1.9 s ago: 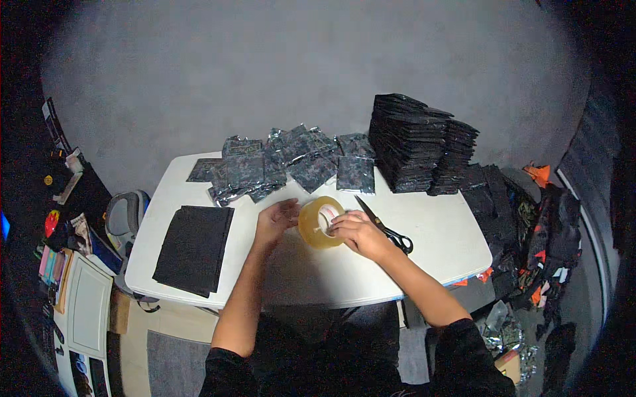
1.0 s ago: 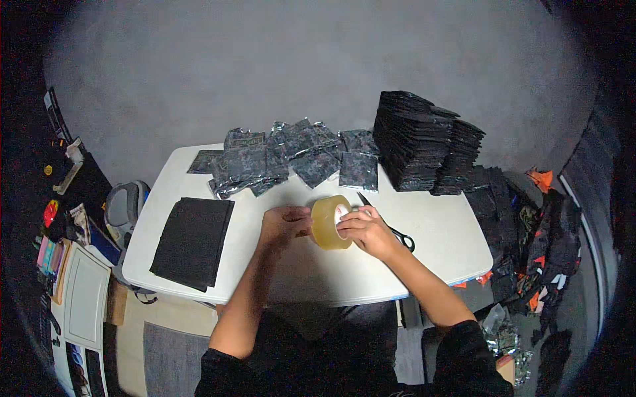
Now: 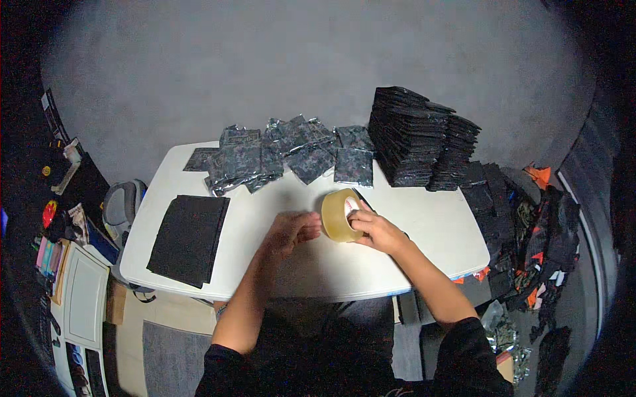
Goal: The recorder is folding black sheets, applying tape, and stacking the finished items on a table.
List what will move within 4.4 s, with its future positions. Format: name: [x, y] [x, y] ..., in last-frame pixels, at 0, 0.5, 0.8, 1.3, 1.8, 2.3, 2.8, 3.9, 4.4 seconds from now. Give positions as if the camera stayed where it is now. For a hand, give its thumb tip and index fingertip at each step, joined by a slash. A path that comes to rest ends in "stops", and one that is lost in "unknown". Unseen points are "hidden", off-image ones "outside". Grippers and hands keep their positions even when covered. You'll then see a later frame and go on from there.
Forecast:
roll of clear packing tape: [341, 215] [338, 216] [338, 215] [338, 217] [337, 218] [359, 212] [362, 203] [365, 195] [357, 190]
left hand: [312, 212]/[317, 218] [310, 214]/[310, 217] [306, 207]/[307, 200] [314, 218]/[322, 206] [311, 217]/[313, 210] [316, 223]/[316, 218] [311, 220]/[310, 217] [274, 217]/[274, 216] [254, 222]/[256, 228]
right hand: [355, 244]/[352, 231] [355, 242]/[349, 231] [354, 241]/[349, 230] [356, 242]/[348, 231] [347, 248]/[346, 232] [356, 237]/[360, 221] [350, 221]/[357, 206] [358, 210]/[355, 199] [356, 207]/[353, 194]

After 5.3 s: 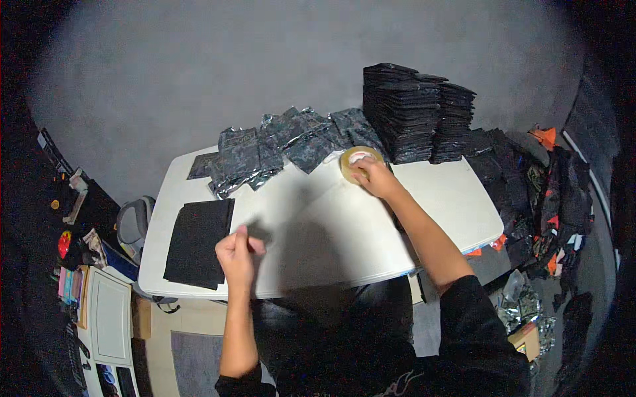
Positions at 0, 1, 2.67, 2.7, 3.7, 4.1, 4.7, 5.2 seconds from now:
roll of clear packing tape: [361, 165] [359, 166] [359, 166] [359, 166] [401, 180] stops
black scissors: [366, 179] [366, 179] [352, 227] stops
left hand: [237, 225]/[257, 245] [251, 231]/[242, 219] [232, 205]/[237, 206] [232, 203]/[238, 204] [263, 224]/[261, 223] [267, 228]/[267, 225] [245, 218]/[262, 216] [269, 220]/[268, 218]
right hand: [355, 178]/[352, 167] [270, 221]/[276, 214] [369, 236]/[364, 226] [367, 237]/[361, 225] [382, 189]/[392, 177] [353, 197]/[358, 178] [297, 213]/[287, 212] [297, 213]/[292, 209]

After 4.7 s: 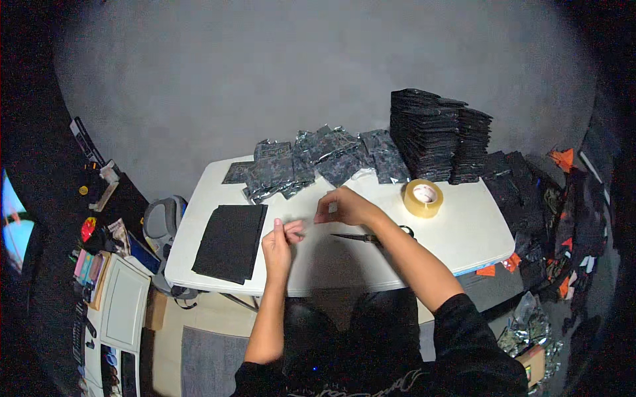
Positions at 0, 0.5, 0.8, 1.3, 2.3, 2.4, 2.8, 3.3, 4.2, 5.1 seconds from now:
black scissors: [368, 238] [368, 238] [368, 238] [368, 238] [383, 245] [376, 253] [341, 265] [327, 265] [325, 262] [321, 262]
left hand: [281, 218]/[296, 219] [304, 223]/[302, 221] [310, 222]/[309, 220] [299, 225]/[299, 223] [290, 231]/[297, 230] [290, 233]/[295, 231] [290, 226]/[294, 225] [287, 230]/[296, 228] [286, 232]/[297, 230] [287, 235]/[297, 233]
right hand: [329, 219]/[320, 217] [329, 219]/[325, 215] [333, 214]/[329, 212] [366, 207]/[367, 194] [405, 253]/[400, 241] [401, 266]/[394, 255] [347, 295]/[338, 300] [332, 289]/[322, 294] [329, 284]/[320, 288] [323, 288]/[318, 291]

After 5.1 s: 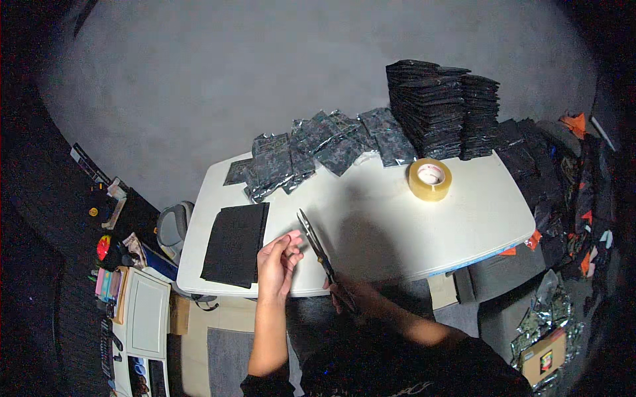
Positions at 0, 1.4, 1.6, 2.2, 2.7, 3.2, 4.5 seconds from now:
black scissors: [323, 260] [321, 261] [317, 267] [338, 273] [333, 277] [328, 264] [326, 260]
small piece of clear tape: hidden [296, 219] [295, 218] [293, 214] [284, 218] [281, 221] [279, 223]
left hand: [284, 237]/[295, 232] [290, 233]/[292, 216] [287, 231]/[291, 216] [303, 224]/[290, 216] [284, 232]/[281, 222] [279, 239]/[280, 227] [278, 243]/[280, 226]
right hand: [329, 287]/[326, 289] [332, 283]/[330, 291] [331, 292]/[330, 299] [348, 299]/[342, 303] [340, 305]/[337, 304] [336, 288]/[330, 291] [332, 284]/[330, 288]

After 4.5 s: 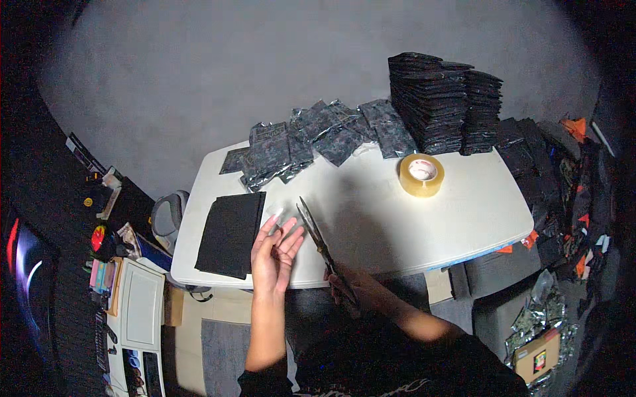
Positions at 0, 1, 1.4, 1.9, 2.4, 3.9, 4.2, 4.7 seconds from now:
black scissors: [324, 251] [324, 250] [317, 253] [352, 242] [374, 232] [330, 261] [326, 257] [326, 256]
small piece of clear tape: [276, 212] [278, 215] [264, 215] [248, 210] [307, 209] [271, 183] stops
small piece of clear tape: hidden [296, 219] [284, 221] [272, 216] hidden [289, 201] stops
left hand: [275, 233]/[277, 215] [274, 235]/[278, 221] [258, 237]/[266, 221] [246, 233]/[251, 217] [336, 246]/[302, 217] [294, 225]/[271, 190] stops
right hand: [329, 276]/[327, 280] [329, 276]/[329, 281] [326, 283]/[330, 284] [373, 269]/[370, 249] [392, 257]/[392, 234] [340, 285]/[336, 294] [335, 282]/[331, 289] [335, 281]/[332, 289]

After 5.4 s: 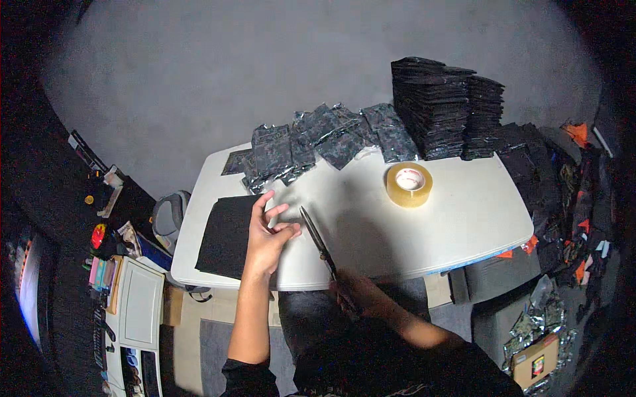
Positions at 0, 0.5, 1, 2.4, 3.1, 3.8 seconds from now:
black scissors: [326, 257] [321, 241] [329, 225] [335, 225] stops
small piece of clear tape: [272, 187] [250, 193] [261, 199] hidden hidden hidden
small piece of clear tape: [290, 204] [273, 206] [276, 207] hidden hidden hidden
left hand: [295, 228]/[271, 194] [279, 234]/[252, 200] [290, 236]/[262, 205] [406, 255]/[389, 211] [410, 269]/[418, 243] [413, 267]/[423, 244]
right hand: [332, 284]/[331, 288] [325, 271]/[327, 268] [350, 235]/[354, 222] [412, 265]/[408, 265] [413, 277]/[409, 276] [410, 275]/[410, 277]

